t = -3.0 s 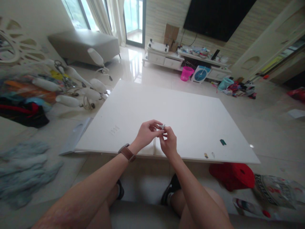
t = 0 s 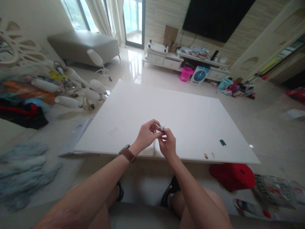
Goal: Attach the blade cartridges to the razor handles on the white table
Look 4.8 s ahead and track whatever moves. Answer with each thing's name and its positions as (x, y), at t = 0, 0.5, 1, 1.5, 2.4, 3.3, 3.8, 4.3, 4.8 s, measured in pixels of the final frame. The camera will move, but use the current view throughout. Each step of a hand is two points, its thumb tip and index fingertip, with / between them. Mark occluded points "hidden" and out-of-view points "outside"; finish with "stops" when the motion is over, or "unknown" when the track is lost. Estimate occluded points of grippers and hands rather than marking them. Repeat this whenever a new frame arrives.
dark and silver razor handle: (163, 130) (163, 131) (163, 131) (163, 131) (162, 130) (160, 129) (158, 133) (157, 131) (156, 130)
left hand: (164, 133)/(160, 128) (164, 133)/(160, 129) (164, 134)/(161, 125) (164, 132)/(161, 125) (164, 132)/(159, 124) (166, 130)/(166, 130) (165, 126)/(162, 127) stops
right hand: (159, 135)/(158, 132) (159, 135)/(159, 132) (159, 135)/(159, 132) (158, 134)/(159, 131) (159, 134)/(160, 132) (160, 132)/(161, 130) (179, 131)/(179, 128) (215, 147)/(215, 143) (219, 148)/(220, 144)

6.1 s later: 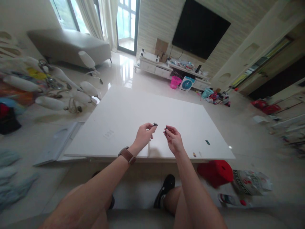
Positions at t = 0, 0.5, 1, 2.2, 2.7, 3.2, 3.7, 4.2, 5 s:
green blade cartridge: (166, 130) (165, 122) (166, 123) (162, 124) (164, 123) (164, 124) (166, 124) (169, 122) (166, 122)
left hand: (157, 126)/(155, 129) (154, 126)/(155, 129) (156, 128)/(158, 132) (159, 128)/(158, 131) (159, 128)/(158, 130) (160, 130)/(158, 131) (161, 132)/(159, 132) stops
right hand: (166, 129)/(168, 126) (164, 126)/(164, 124) (162, 127)/(163, 126) (160, 129)/(161, 126) (163, 126)/(162, 125) (163, 127)/(162, 126) (164, 126)/(163, 126) (165, 126)/(167, 124) (165, 126)/(165, 126)

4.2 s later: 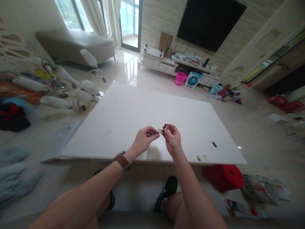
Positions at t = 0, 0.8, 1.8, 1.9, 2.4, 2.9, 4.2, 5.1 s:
dark and silver razor handle: (153, 134) (154, 135) (154, 142) stops
right hand: (164, 128)/(167, 126) (164, 129)/(164, 128) (164, 128)/(165, 133) (164, 129)/(165, 133) (164, 130)/(165, 132) (164, 130)/(166, 133) (164, 131)/(166, 134) (162, 132)/(165, 131)

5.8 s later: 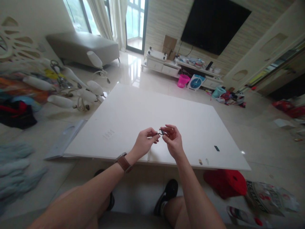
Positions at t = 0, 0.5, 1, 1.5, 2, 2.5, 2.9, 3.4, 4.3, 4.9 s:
dark and silver razor handle: (154, 137) (154, 138) (154, 144) (153, 145) (160, 137) (167, 140) (169, 141) (167, 140) (165, 135) (163, 135)
green blade cartridge: (163, 132) (161, 129) (159, 131) (159, 131) (170, 129) (170, 128) (171, 128) (169, 127) (162, 131) (161, 131)
left hand: (162, 135)/(157, 137) (161, 132)/(159, 132) (162, 133)/(162, 134) (162, 133)/(162, 136) (157, 136)/(158, 137) (152, 151)/(148, 150) (151, 151)/(148, 150) (153, 145)/(150, 147) (159, 137)/(159, 136) (158, 136)/(159, 135)
right hand: (162, 136)/(167, 126) (162, 135)/(167, 127) (157, 134)/(157, 129) (157, 134)/(155, 130) (166, 129)/(164, 129) (168, 130)/(167, 129) (171, 131)/(169, 129) (169, 130)/(166, 128) (160, 133)/(160, 130) (161, 133)/(159, 131)

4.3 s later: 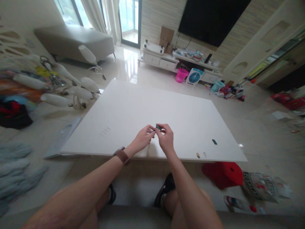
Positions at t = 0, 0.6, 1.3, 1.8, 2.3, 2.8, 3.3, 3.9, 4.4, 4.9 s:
dark and silver razor handle: (161, 130) (160, 130) (152, 129) (150, 129) (150, 129) (150, 130) (149, 129) (147, 127) (135, 133) (140, 135)
left hand: (156, 132)/(155, 131) (155, 131)/(156, 131) (154, 131)/(155, 131) (154, 131)/(155, 131) (153, 131)/(155, 131) (153, 131)/(155, 131) (152, 130)/(154, 129) (150, 129)/(152, 127) (139, 130)/(139, 132) (141, 136)/(140, 138)

